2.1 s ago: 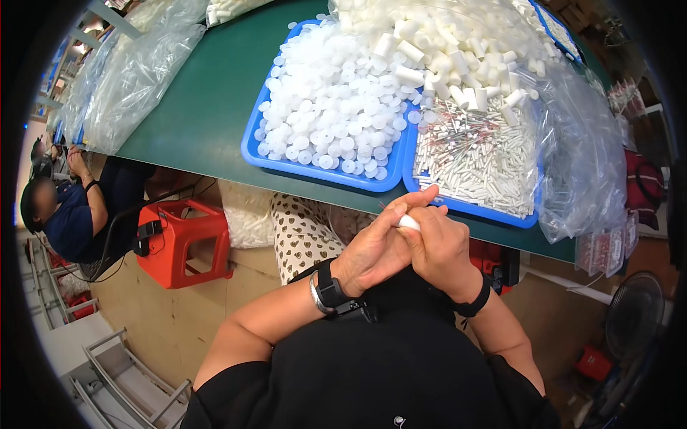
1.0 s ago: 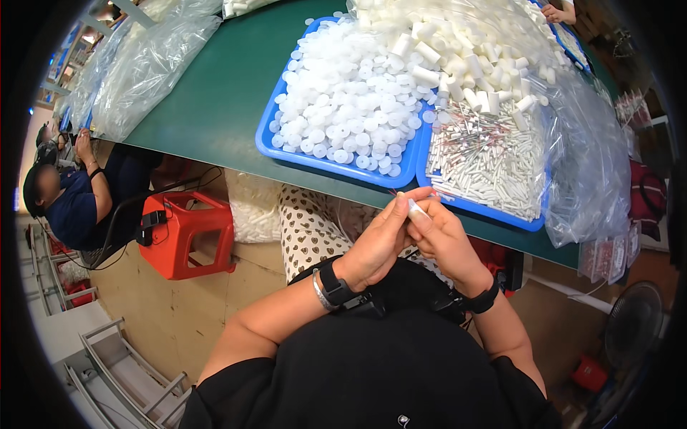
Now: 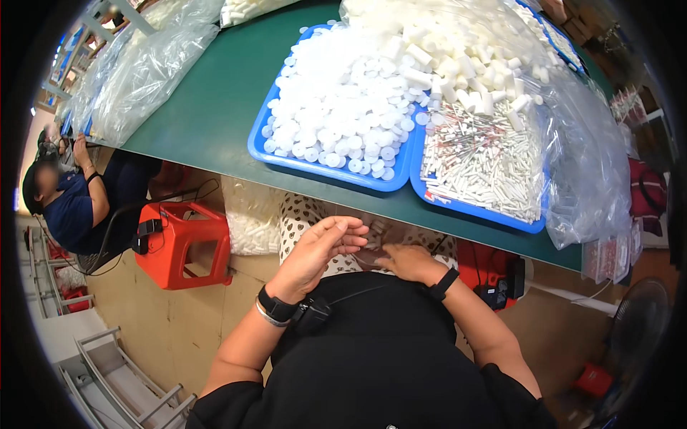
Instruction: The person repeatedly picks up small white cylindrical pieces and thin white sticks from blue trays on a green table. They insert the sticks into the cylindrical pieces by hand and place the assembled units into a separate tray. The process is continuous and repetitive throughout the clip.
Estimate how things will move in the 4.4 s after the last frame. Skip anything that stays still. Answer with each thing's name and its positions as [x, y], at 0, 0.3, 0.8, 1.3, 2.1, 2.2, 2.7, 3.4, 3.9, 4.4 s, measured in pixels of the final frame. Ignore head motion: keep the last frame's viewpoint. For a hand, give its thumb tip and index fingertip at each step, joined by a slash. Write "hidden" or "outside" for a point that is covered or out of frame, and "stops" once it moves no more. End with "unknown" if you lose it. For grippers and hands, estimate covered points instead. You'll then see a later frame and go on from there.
translucent round cap: hidden hidden hidden hidden [413, 196] [410, 197] [409, 199] [422, 209] [418, 204] [411, 200]
thin white stick with wires: hidden hidden hidden hidden [441, 203] [439, 206] [437, 212] [430, 211] [422, 208] [427, 217]
left hand: [341, 218]/[357, 220] [335, 172]/[349, 170] [380, 158]/[382, 145] [376, 153]/[374, 141] [398, 183]/[420, 186] [395, 183]/[418, 186] [397, 188]/[415, 188] [410, 202]/[426, 201] [406, 200]/[423, 197] [398, 194]/[413, 190]
right hand: [379, 261]/[390, 254] [390, 270]/[398, 265] [473, 174]/[467, 169] [478, 167]/[478, 159] [451, 210]/[451, 198] [451, 212]/[449, 200] [452, 220]/[447, 205] [436, 222]/[439, 218] [424, 215]/[426, 214] [455, 169]/[458, 169]

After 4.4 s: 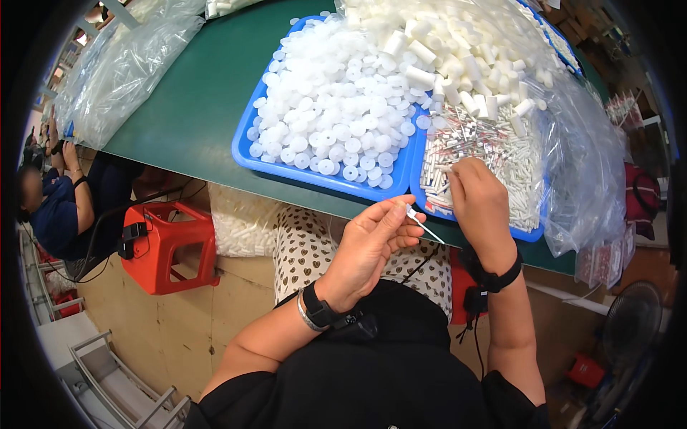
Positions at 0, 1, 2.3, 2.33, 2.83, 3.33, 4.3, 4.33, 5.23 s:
translucent round cap: [409, 210] [393, 196] [413, 216] [414, 218] [422, 221] [424, 235] [417, 242] [415, 241] [388, 227]
thin white stick with wires: [426, 228] [416, 212] [424, 237] [424, 239] [431, 246] [430, 255] [439, 275] [438, 275] [428, 240]
white foam cylinder: hidden hidden hidden hidden [491, 168] [437, 234] [427, 256] [425, 255] [409, 235]
left hand: [396, 205]/[411, 199] [381, 194]/[396, 182] [403, 209]/[419, 203] [402, 210]/[419, 204] [415, 216]/[434, 208] [425, 238]/[432, 226] [428, 250]/[434, 228] [424, 247]/[430, 229] [407, 223]/[416, 227]
right hand: [455, 176]/[458, 176] [445, 230]/[452, 220] [518, 124]/[521, 119] [517, 126]/[520, 121] [500, 180]/[491, 164] [445, 233]/[426, 222] [457, 241]/[457, 232] [480, 226]/[483, 217] [445, 254]/[448, 232]

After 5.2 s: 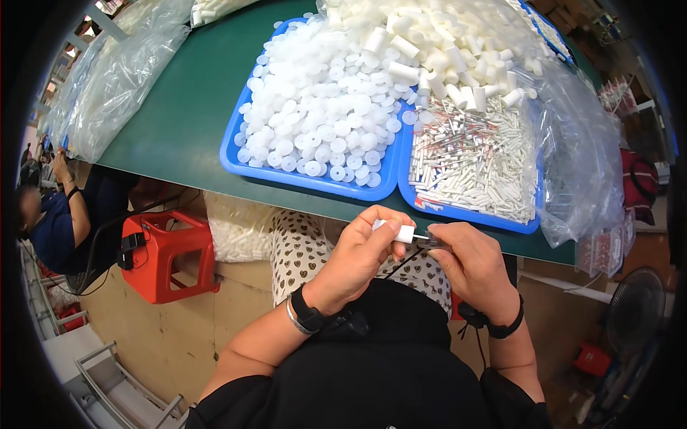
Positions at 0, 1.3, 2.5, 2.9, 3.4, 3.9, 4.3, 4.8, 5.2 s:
translucent round cap: [378, 226] hidden hidden [390, 231] [381, 236] [376, 240] [376, 242] [366, 245] hidden
white foam cylinder: [399, 233] [406, 243] [398, 242] [399, 238] [390, 246] [386, 252] [385, 253] [375, 249] hidden
clear plastic casing: [430, 242] [418, 247] hidden hidden [402, 260] [398, 266] [397, 268] [385, 254] hidden
left hand: [397, 221]/[407, 224] [392, 223]/[424, 211] [382, 220]/[413, 204] [372, 217]/[414, 207] [368, 212]/[406, 206] [363, 221]/[402, 223] [365, 222]/[400, 230] [353, 231]/[361, 232] [367, 176]/[371, 159]
right hand: [437, 251]/[439, 228] [404, 250]/[408, 230] [395, 246]/[400, 228] [393, 242]/[396, 234] [401, 229]/[380, 257] [397, 231]/[377, 262] [393, 237]/[369, 253] [375, 256]/[378, 248] [463, 191]/[466, 184]

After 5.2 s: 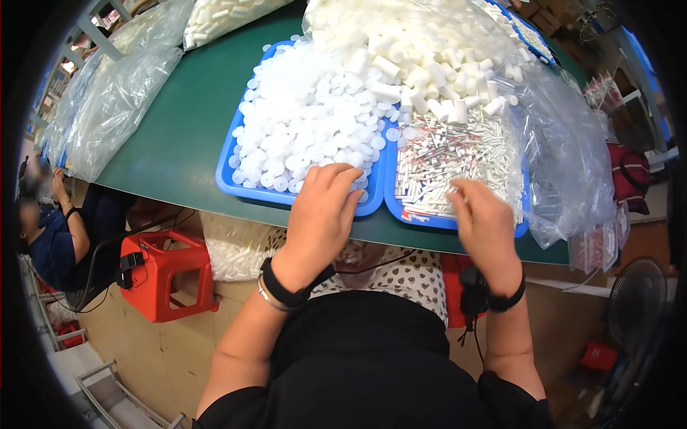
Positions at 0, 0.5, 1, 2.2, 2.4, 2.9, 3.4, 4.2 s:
translucent round cap: hidden hidden hidden [383, 219] [385, 221] [403, 232] [392, 225] hidden
thin white stick with wires: hidden hidden [453, 210] [417, 231] [415, 234] [409, 236] [410, 242] [404, 223]
left hand: [357, 192]/[360, 176] [359, 191]/[359, 184] [363, 180]/[366, 175] [366, 208]/[389, 205] [374, 214]/[391, 207] [393, 232]/[410, 228] [379, 222]/[397, 218] unknown
right hand: [450, 202]/[452, 195] [471, 187]/[474, 186] [452, 217]/[452, 211] [422, 242]/[423, 234] [422, 242]/[424, 236] [413, 244]/[412, 245] [435, 216]/[435, 212] [436, 236]/[439, 229]

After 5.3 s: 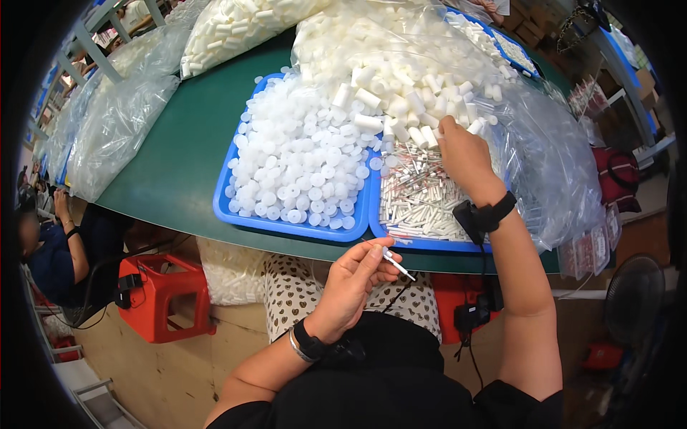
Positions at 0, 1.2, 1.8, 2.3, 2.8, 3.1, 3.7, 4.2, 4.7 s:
translucent round cap: [385, 252] [382, 266] [387, 268] [372, 271] [368, 260] [360, 268] [367, 269] [367, 264] [366, 259]
thin white stick with wires: [399, 267] [389, 288] [396, 289] [401, 290] [405, 267] hidden hidden hidden hidden
white foam cylinder: hidden [398, 282] [395, 280] [387, 280] [389, 264] [378, 267] [383, 271] [372, 273] [374, 264]
clear plastic casing: hidden hidden hidden hidden [415, 270] [399, 267] [395, 274] hidden hidden
left hand: [373, 248]/[391, 240] [372, 258]/[389, 259] [385, 268]/[393, 256] [382, 266]/[388, 268] [381, 251]/[392, 255] [380, 269]/[385, 256] [369, 255]/[393, 235] [365, 256]/[383, 241] [349, 250]/[385, 232]
right hand: [443, 141]/[445, 133] [408, 282]/[404, 270] [405, 278]/[403, 271] [522, 214]/[534, 211] [418, 281]/[419, 260] [395, 281]/[398, 262] [378, 278]/[381, 259] [369, 276]/[373, 263] [370, 269]/[370, 259]

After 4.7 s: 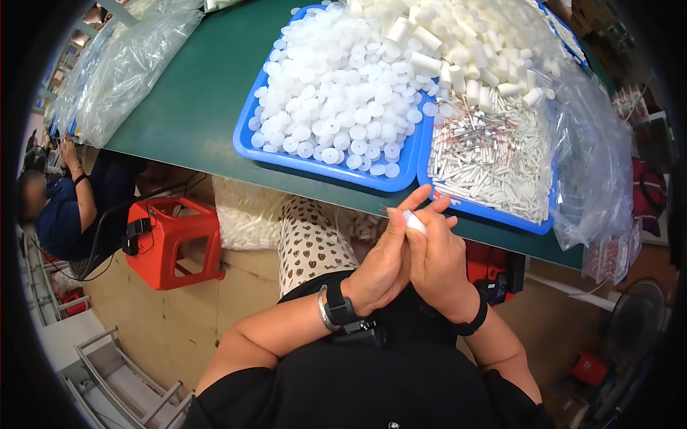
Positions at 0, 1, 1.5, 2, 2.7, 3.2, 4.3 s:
white foam cylinder: [415, 223] [383, 229] hidden hidden hidden hidden hidden
translucent round cap: hidden hidden hidden [423, 184] [424, 199] [436, 211] [409, 193]
thin white stick with wires: hidden hidden hidden [458, 209] [454, 219] [445, 222] [433, 207]
left hand: [392, 203]/[431, 188] [362, 207]/[375, 206] [392, 161]/[400, 146] [418, 180]/[420, 177] [417, 197]/[420, 185] [426, 209]/[435, 197] [398, 189]/[412, 179]
right hand: [411, 228]/[413, 216] [402, 255]/[411, 227] [483, 173]/[482, 171] [467, 216]/[471, 208] [466, 226]/[468, 216] [461, 229]/[462, 221] [462, 176]/[465, 171]

